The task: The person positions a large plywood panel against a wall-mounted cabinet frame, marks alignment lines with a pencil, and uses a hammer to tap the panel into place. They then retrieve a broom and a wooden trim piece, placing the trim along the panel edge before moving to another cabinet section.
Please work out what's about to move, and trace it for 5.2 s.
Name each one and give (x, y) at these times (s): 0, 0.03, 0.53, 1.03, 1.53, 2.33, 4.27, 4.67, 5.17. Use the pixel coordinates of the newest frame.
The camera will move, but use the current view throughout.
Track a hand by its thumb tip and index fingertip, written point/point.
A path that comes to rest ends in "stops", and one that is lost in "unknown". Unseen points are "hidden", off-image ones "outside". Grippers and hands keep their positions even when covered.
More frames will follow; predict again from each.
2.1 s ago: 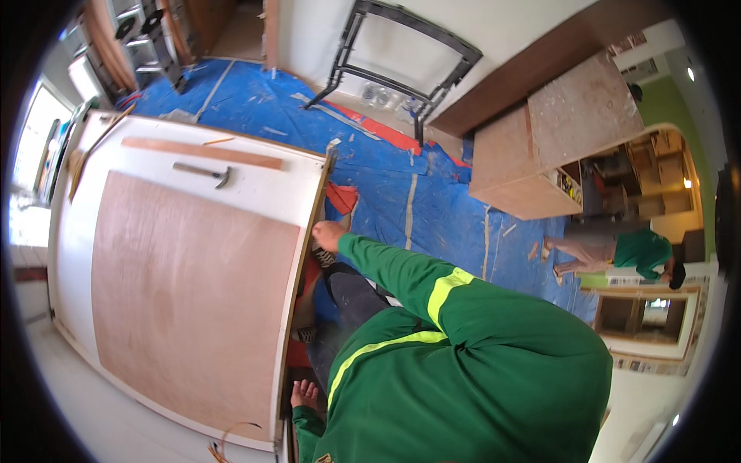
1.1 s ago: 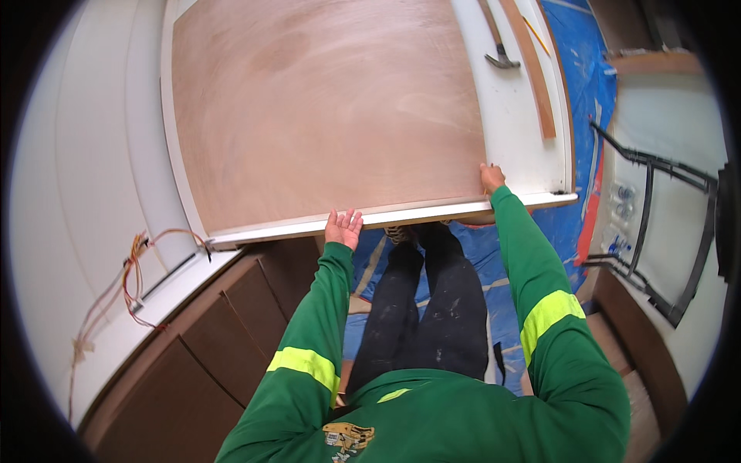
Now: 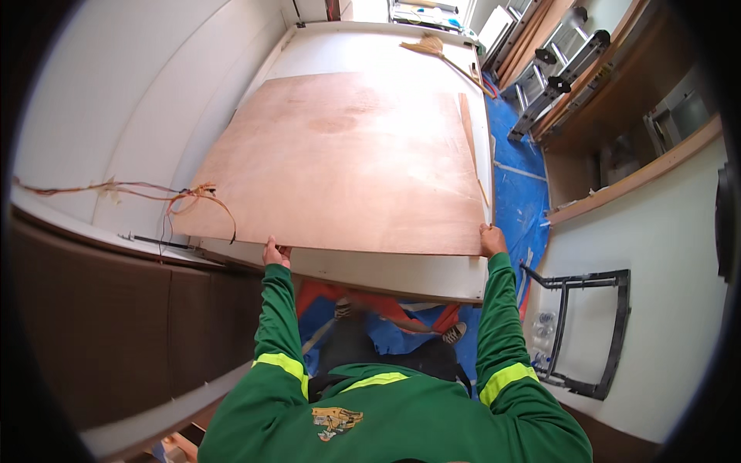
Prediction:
large plywood panel: (342, 145) (342, 144) (381, 151) (391, 156) (444, 154) (489, 164) (408, 97) (391, 116) (364, 130)
left hand: (270, 235)/(273, 233) (271, 234)/(274, 231) (317, 250)/(321, 248) (341, 248)/(343, 245) (423, 251)/(420, 251) (444, 285)/(438, 281) (482, 189)/(477, 190) (484, 187)/(480, 188) (463, 186)/(461, 186)
right hand: (482, 222)/(482, 233) (485, 219)/(485, 229) (526, 214)/(526, 220) (543, 202)/(543, 206) (566, 181)/(564, 186) (586, 188)/(583, 194) (496, 53)/(496, 60) (497, 84)/(498, 86) (461, 80)/(462, 80)

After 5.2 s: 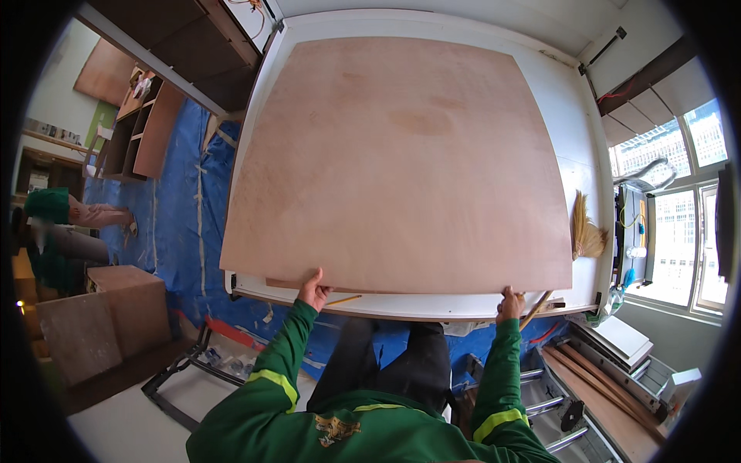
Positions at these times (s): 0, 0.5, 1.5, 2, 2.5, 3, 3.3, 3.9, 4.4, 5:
large plywood panel: (396, 145) (382, 129) (376, 128) (389, 135) (384, 136) (388, 137) (391, 145) (386, 162) (382, 157) (385, 143)
yellow pencil: hidden hidden hidden (463, 243) (452, 292) hidden hidden hidden (470, 222) (493, 214)
left hand: (318, 269)/(324, 269) (311, 225)/(315, 227) (302, 230)/(304, 231) (301, 225)/(300, 241) (307, 215)/(306, 226) (322, 239)/(323, 241) (319, 231)/(324, 236) (318, 224)/(322, 228) (395, 188)/(386, 174) (465, 142)/(451, 122)
right hand: (509, 286)/(509, 288) (478, 240)/(478, 244) (457, 242)/(459, 246) (457, 238)/(456, 246) (445, 288)/(441, 295) (484, 322)/(480, 326) (494, 264)/(485, 271) (482, 204)/(482, 210) (456, 231)/(469, 231) (499, 201)/(484, 208)

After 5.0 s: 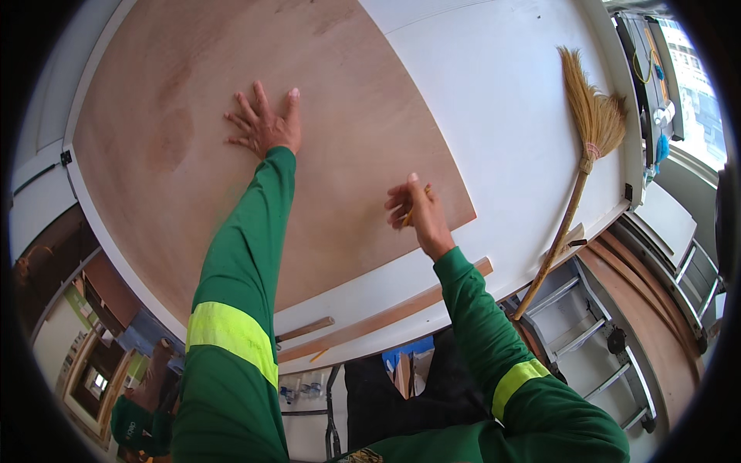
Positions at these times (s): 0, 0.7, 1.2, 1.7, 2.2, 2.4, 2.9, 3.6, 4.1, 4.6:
yellow pencil: (415, 205) (391, 60) stops
right hand: (416, 174)/(394, 200) (384, 52)/(393, 51) stops

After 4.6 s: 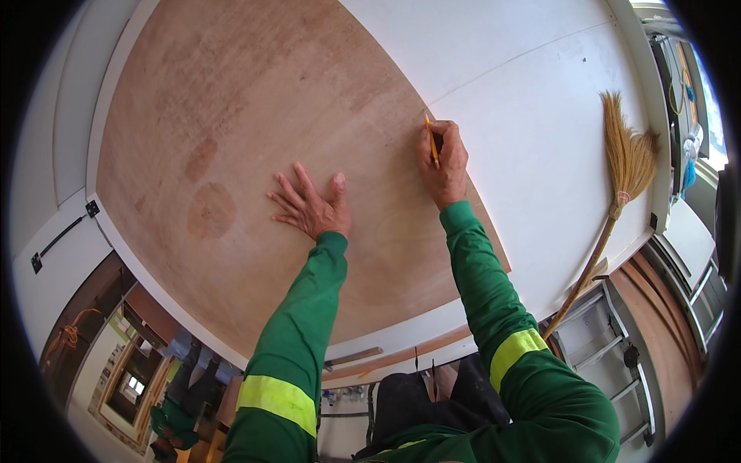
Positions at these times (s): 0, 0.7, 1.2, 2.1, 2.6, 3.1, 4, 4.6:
yellow pencil: (432, 142) (438, 181) (420, 178) hidden hidden hidden hidden hidden
right hand: (425, 134)/(434, 128) (428, 173)/(434, 158) (404, 180)/(410, 156) (452, 389)/(454, 382) (457, 402)/(461, 393) (398, 439)/(404, 432) (334, 426)/(333, 418) (308, 418)/(311, 414)

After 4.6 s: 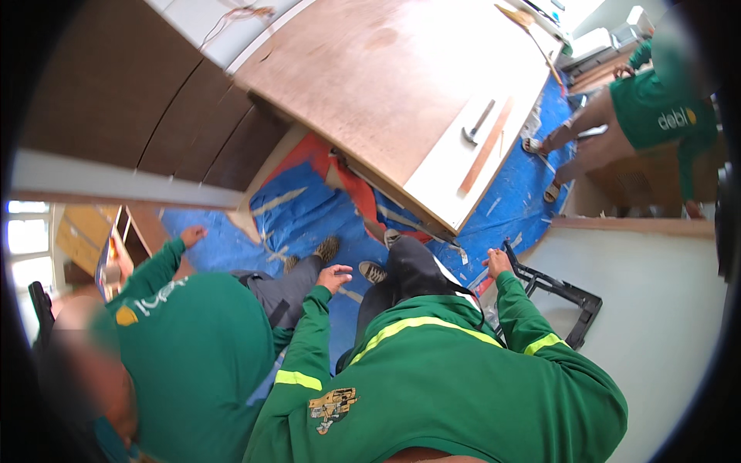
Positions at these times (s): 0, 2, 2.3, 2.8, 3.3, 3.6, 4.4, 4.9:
large plywood panel: (388, 69) (388, 69) (388, 69) (398, 68) (386, 71) (378, 70) (381, 66) (390, 90)
yellow pencil: hidden (447, 148) (443, 154) (437, 164) (431, 173) hidden hidden (450, 154)
left hand: (348, 276)/(349, 268) (339, 174)/(335, 175) (345, 186)/(339, 188) (357, 161)/(351, 163) (350, 136)/(333, 149) (343, 140)/(319, 152) (321, 100)/(317, 118) (327, 105)/(312, 102)
right hand: (489, 249)/(487, 254) (446, 149)/(457, 143) (431, 154)/(438, 151) (435, 166)/(439, 163) (437, 159)/(440, 171) (440, 154)/(437, 161) (453, 141)/(449, 149) (455, 143)/(445, 155)

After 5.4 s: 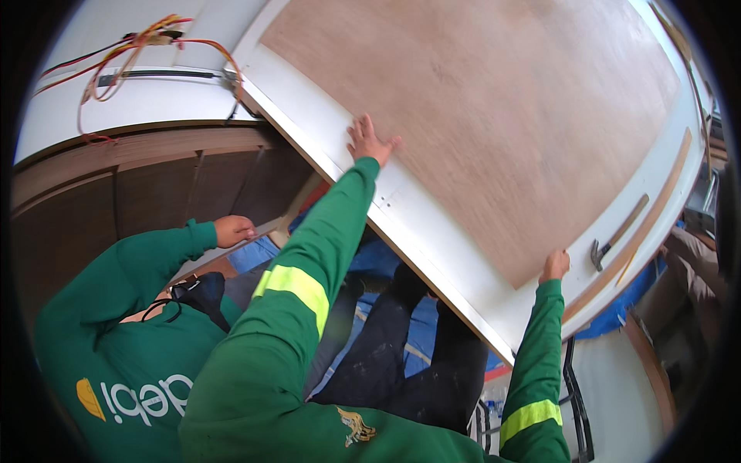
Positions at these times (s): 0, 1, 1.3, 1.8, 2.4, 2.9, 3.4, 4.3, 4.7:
large plywood panel: (498, 98) (494, 151) (494, 151) (494, 151) (494, 151) (494, 151) (494, 151) (510, 93) (553, 85)
yellow pencil: (528, 251) (441, 184) (440, 186) (440, 186) (441, 186) (439, 187) (439, 187) (513, 260) (536, 286)
right hand: (558, 251)/(557, 247) (430, 178)/(434, 180) (429, 180)/(433, 182) (429, 180)/(433, 181) (430, 180)/(433, 180) (429, 181)/(433, 181) (429, 181)/(433, 180) (532, 268)/(538, 279) (540, 271)/(529, 277)

